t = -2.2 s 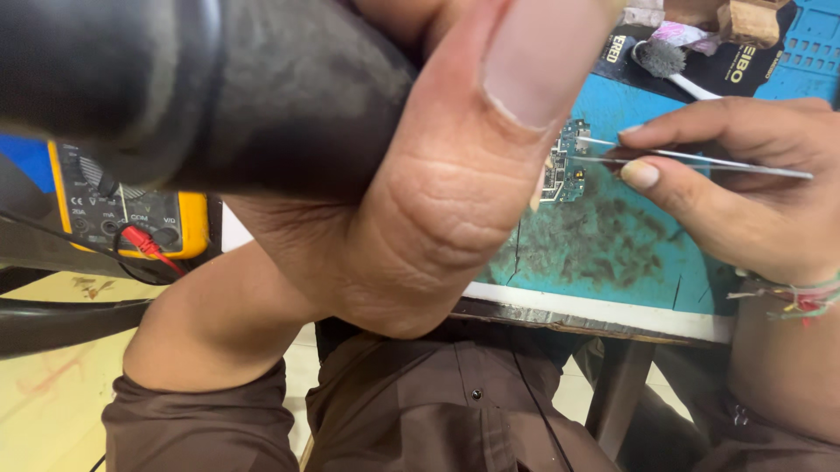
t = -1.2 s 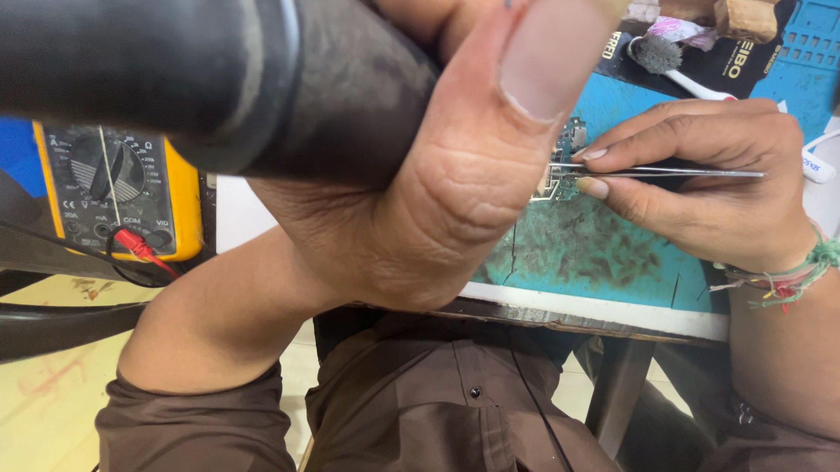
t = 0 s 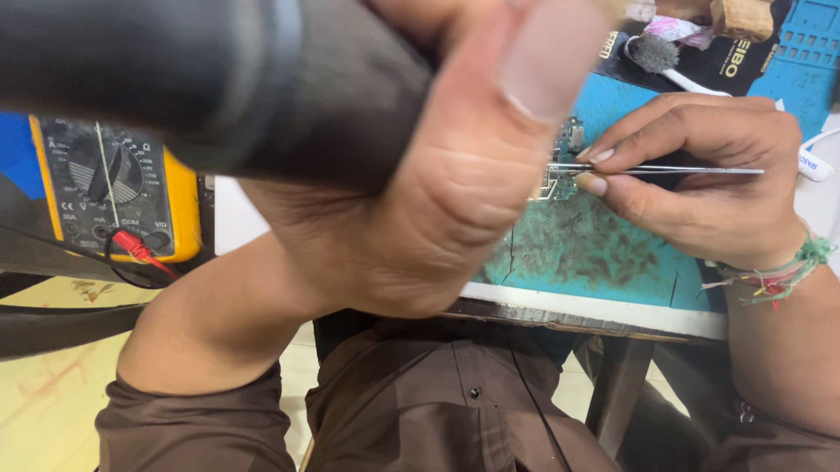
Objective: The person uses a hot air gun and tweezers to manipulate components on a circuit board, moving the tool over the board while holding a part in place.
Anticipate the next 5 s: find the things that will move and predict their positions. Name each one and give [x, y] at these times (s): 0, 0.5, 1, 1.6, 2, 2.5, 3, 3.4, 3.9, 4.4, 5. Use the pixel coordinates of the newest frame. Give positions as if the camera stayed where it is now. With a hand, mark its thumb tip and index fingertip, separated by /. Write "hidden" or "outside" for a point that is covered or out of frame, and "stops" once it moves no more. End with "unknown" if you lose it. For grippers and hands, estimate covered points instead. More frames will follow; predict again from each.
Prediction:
black and yellow hot air gun: [322, 89] [303, 84] [297, 86] [273, 90] [360, 164] outside outside outside outside outside outside
metal tweezers: [659, 169] [652, 170] [646, 170] [651, 165] [672, 118] [658, 112] [668, 120] [673, 118] [681, 118] [680, 110] [680, 118]
left hand: [481, 90]/[516, 106] [476, 102]/[509, 117] [498, 113]/[527, 125] [493, 71]/[529, 101] [164, 138]/[406, 103] outside outside/[17, 249] [137, 353]/[172, 310] [96, 296]/[10, 264] [92, 300]/outside [438, 267]/[414, 229]
right hand: [602, 175]/[607, 160] [597, 175]/[599, 160] [593, 175]/[595, 160] [598, 169]/[602, 156] [612, 121]/[628, 108] [603, 122]/[623, 95] [613, 131]/[632, 104] [615, 127]/[635, 100] [621, 126]/[643, 97] stops

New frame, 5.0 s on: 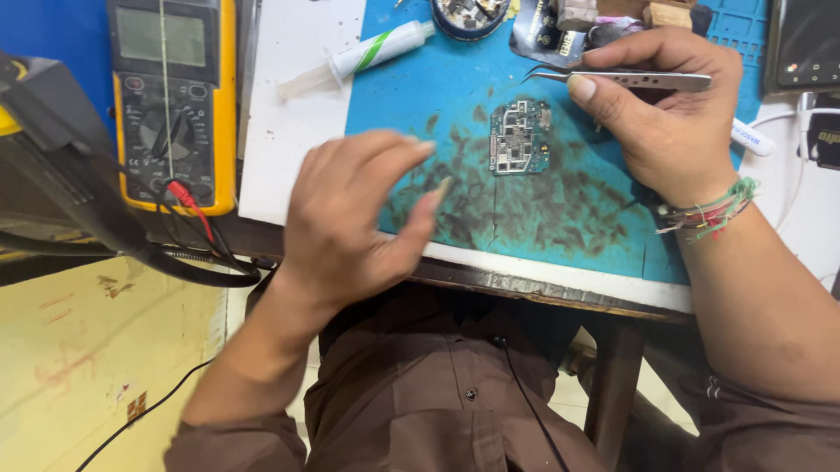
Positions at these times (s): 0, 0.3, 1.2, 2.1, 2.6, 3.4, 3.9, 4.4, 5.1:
metal tweezers: [623, 77] [625, 81] [602, 125] stops
left hand: [437, 195]/[419, 148] [486, 180]/[482, 84] [495, 176]/[492, 92] [494, 179]/[490, 96] [496, 176]/[494, 93] [492, 176]/[487, 99] stops
right hand: [579, 82]/[595, 61] [576, 90]/[590, 75] [561, 138]/[561, 122] stops

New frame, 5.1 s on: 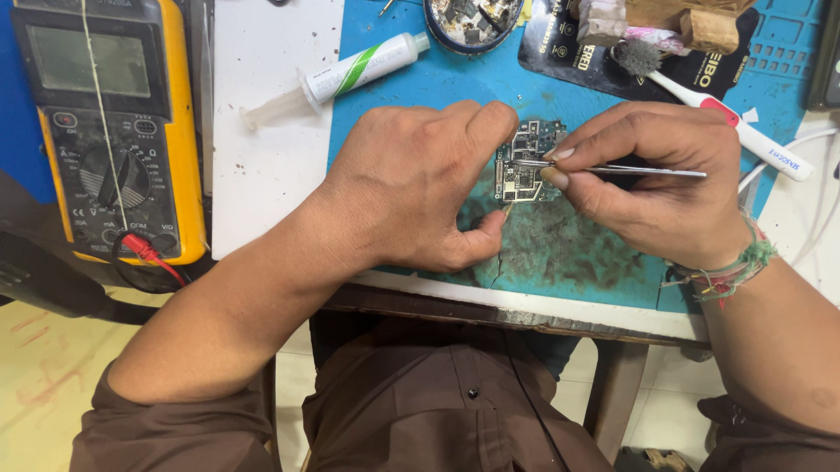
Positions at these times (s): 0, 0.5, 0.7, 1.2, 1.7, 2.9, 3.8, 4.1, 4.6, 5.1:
metal tweezers: [613, 169] [617, 170] [617, 170] [619, 170] [619, 170] [665, 147] [602, 174] [598, 178] [593, 184] [623, 159]
small circuit board: [529, 161] [530, 162] [530, 162] [530, 163] [531, 161] [527, 171] [504, 168] stops
left hand: [497, 217]/[485, 139] [497, 218]/[485, 140] [498, 218]/[485, 140] [495, 218]/[484, 134] [497, 217]/[483, 135] [484, 226]/[472, 146] [467, 217]/[457, 144] [466, 216]/[456, 144] [469, 216]/[461, 142] [474, 218]/[457, 136]
right hand: [568, 181]/[570, 164] [574, 180]/[572, 165] [573, 180]/[572, 165] [574, 180]/[573, 165] [574, 179]/[573, 165] [604, 151]/[617, 149] [556, 179]/[563, 168] [549, 181]/[553, 170] [550, 186]/[553, 174] [572, 160]/[584, 145]

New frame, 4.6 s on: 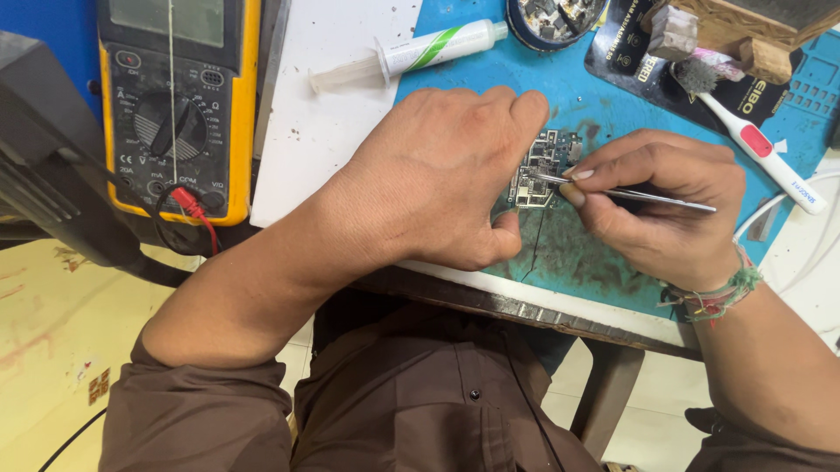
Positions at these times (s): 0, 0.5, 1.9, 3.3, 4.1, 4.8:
black and yellow hot air gun: [50, 194] [50, 194] [50, 194] [184, 181] [642, 286] [480, 79]
metal tweezers: [627, 194] [660, 173] [686, 130] [676, 241] [631, 285] [680, 143]
left hand: [501, 212]/[507, 137] [507, 215]/[505, 130] [417, 284]/[390, 286] [245, 314]/[185, 287] [580, 404]/[532, 257] unknown
right hand: [584, 192]/[590, 180] [609, 169]/[623, 156] [635, 115]/[649, 107] [585, 245]/[612, 266] [582, 302]/[598, 306] [644, 143]/[665, 89]

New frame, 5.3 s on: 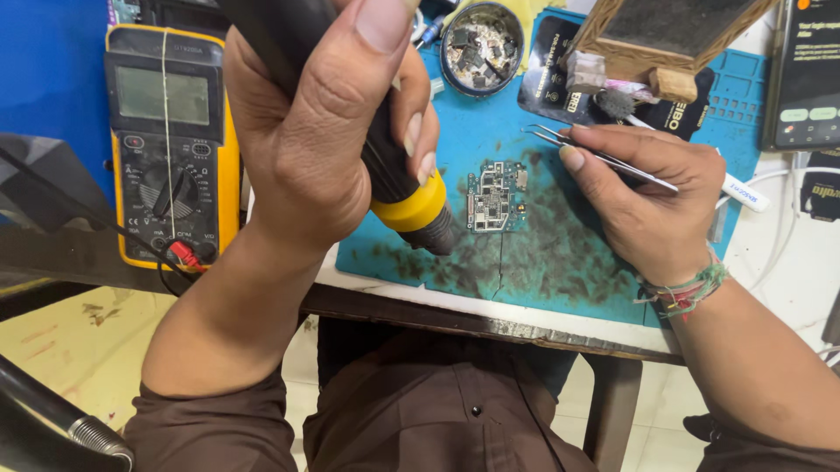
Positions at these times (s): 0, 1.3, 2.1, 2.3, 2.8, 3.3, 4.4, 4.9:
black and yellow hot air gun: [374, 144] [374, 145] [381, 133] [380, 134] [384, 136] [388, 135] [362, 122] [363, 122]
metal tweezers: [606, 159] [612, 158] [577, 208] stops
left hand: [376, 21]/[399, 93] [368, 47]/[393, 94] [382, 71]/[404, 90] [391, 76]/[405, 86] [397, 84]/[407, 87] [408, 82]/[416, 93] [431, 92]/[445, 113] [435, 89]/[448, 118]
right hand: [574, 156]/[584, 135] [578, 152]/[587, 132] [545, 223]/[543, 201] stops

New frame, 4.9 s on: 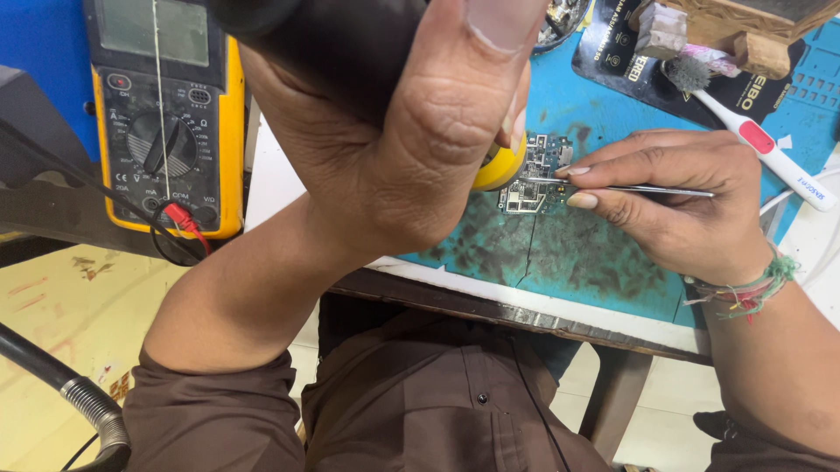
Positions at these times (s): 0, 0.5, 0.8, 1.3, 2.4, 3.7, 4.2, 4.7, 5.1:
black and yellow hot air gun: [387, 72] [386, 73] [387, 72] [373, 72] [373, 73] [371, 75] stops
left hand: [493, 26]/[501, 72] [498, 42]/[498, 66] [507, 57]/[494, 44] [501, 87]/[471, 32] [501, 82]/[472, 32] [510, 91]/[483, 31] [514, 96]/[485, 41] [514, 87]/[496, 39] [504, 57]/[489, 62]

